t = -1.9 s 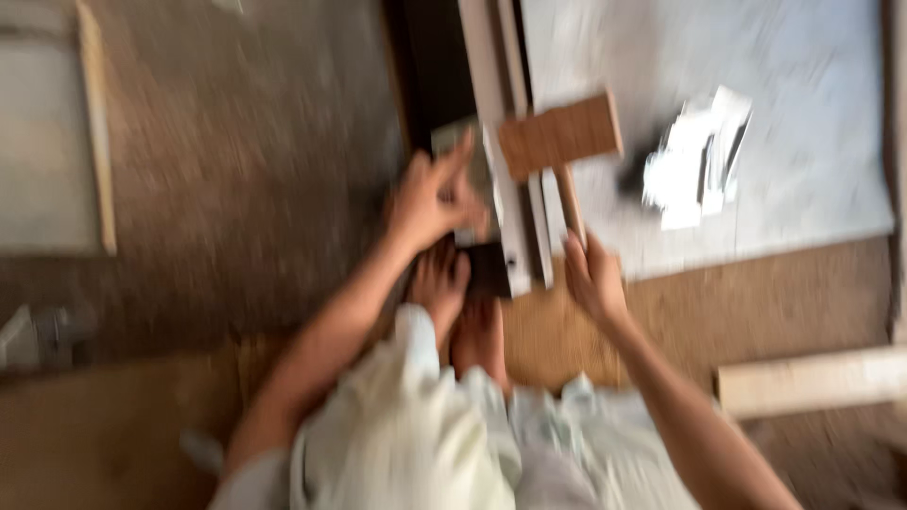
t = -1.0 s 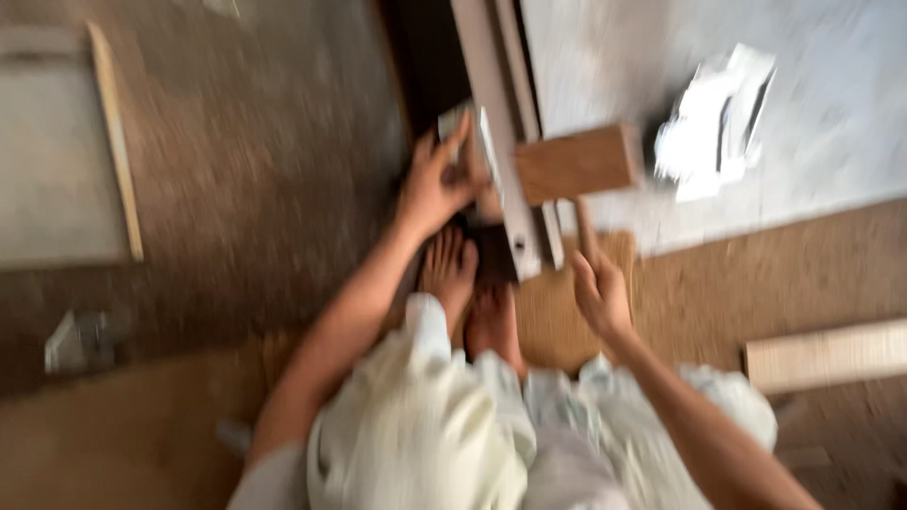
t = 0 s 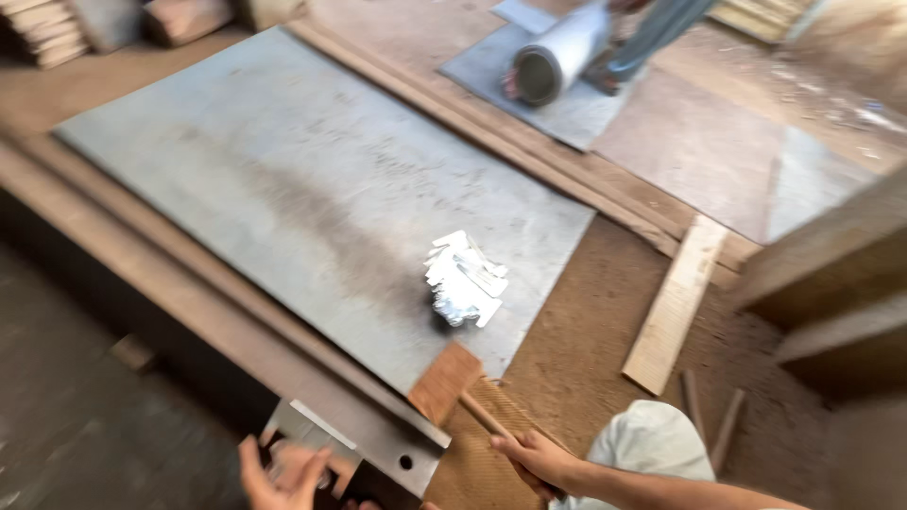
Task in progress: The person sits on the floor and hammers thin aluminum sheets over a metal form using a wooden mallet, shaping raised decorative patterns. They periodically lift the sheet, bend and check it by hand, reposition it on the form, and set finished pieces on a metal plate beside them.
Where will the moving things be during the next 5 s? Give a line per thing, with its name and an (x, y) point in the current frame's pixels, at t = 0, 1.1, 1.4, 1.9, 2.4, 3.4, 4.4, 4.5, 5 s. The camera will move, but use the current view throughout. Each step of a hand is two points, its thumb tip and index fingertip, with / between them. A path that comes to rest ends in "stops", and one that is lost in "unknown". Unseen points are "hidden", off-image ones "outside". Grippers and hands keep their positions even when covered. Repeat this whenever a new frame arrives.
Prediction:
wooden mallet: (449, 385) (501, 419) stops
handful of shaped aluminum sheets: (309, 450) (388, 440) (395, 445) (382, 441) (394, 438) (386, 447) (405, 436) (402, 436) (396, 442)
left hand: (291, 448)/(253, 431) (374, 468)/(370, 436) (380, 467)/(378, 437) (379, 463)/(377, 435) (341, 462)/(334, 442) (365, 488)/(366, 458) (372, 457)/(351, 432) (376, 457)/(356, 430) (366, 458)/(347, 428)
right hand: (494, 442)/(504, 462) (400, 473)/(392, 418) (413, 479)/(397, 427) (401, 463)/(392, 432) (428, 450)/(399, 416) (389, 476)/(404, 398) (415, 465)/(407, 399) (412, 461)/(409, 395) (395, 474)/(399, 398)

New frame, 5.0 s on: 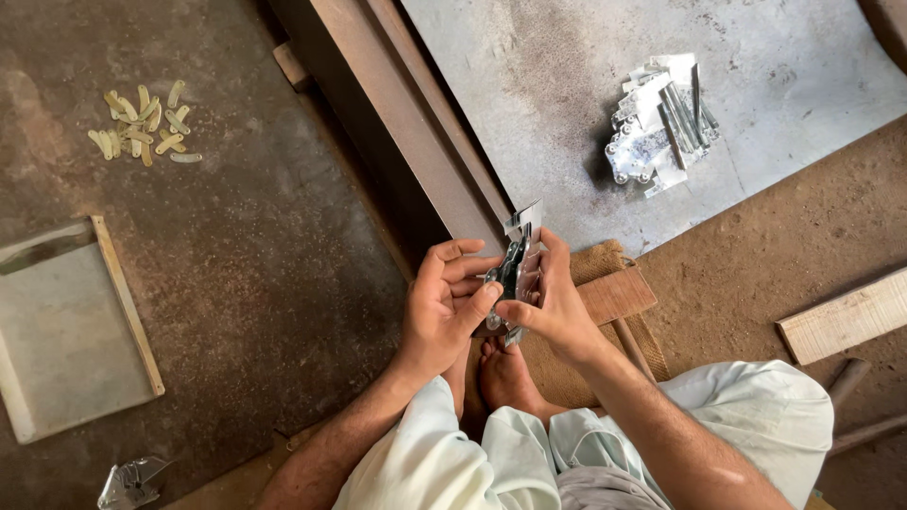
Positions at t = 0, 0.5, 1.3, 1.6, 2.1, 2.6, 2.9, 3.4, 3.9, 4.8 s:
wooden mallet: (616, 299) (616, 299) (616, 299) (616, 299) (616, 299) (616, 299) (616, 299) (616, 299) (609, 308) (621, 328)
handful of shaped aluminum sheets: (516, 276) (505, 278) (508, 269) (514, 268) (501, 285) (511, 255) (606, 197) (656, 135) (614, 174) (614, 174)
left hand: (484, 280)/(474, 240) (497, 311)/(478, 246) (461, 291)/(460, 242) (474, 299)/(473, 255) (468, 286)/(462, 261) (494, 280)/(489, 257) (516, 303)/(527, 272) (445, 303)/(445, 286) (405, 330)/(405, 318) (503, 315)/(488, 301)
right hand: (505, 307)/(532, 230) (505, 299)/(520, 235) (551, 307)/(550, 228) (523, 305)/(580, 236) (538, 324)/(546, 252) (590, 282)/(599, 251) (645, 221)/(650, 209) (655, 165)/(670, 177) (610, 360)/(625, 349) (704, 345)/(713, 327)

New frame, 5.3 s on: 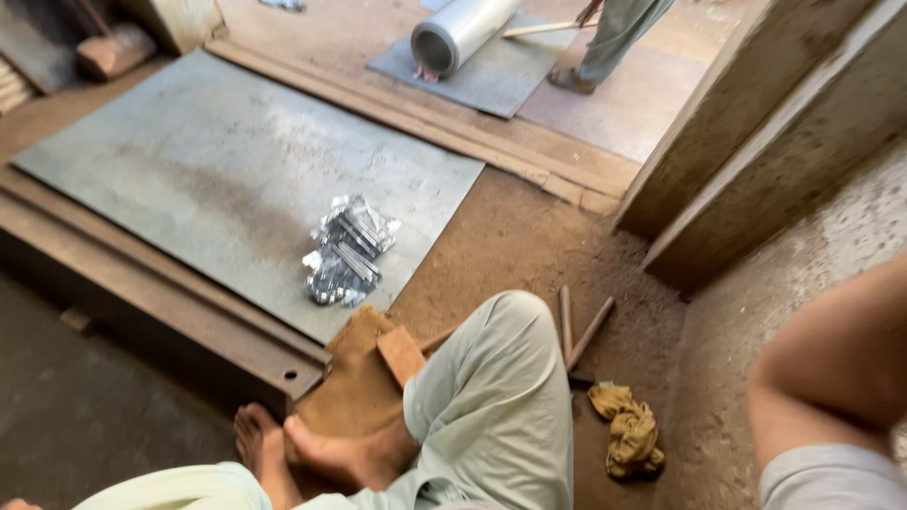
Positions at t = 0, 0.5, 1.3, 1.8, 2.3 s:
left hand: (241, 402)/(238, 411) (152, 407)/(156, 374) (296, 419)/(287, 384) (329, 381)/(328, 354) (330, 328)/(320, 342)

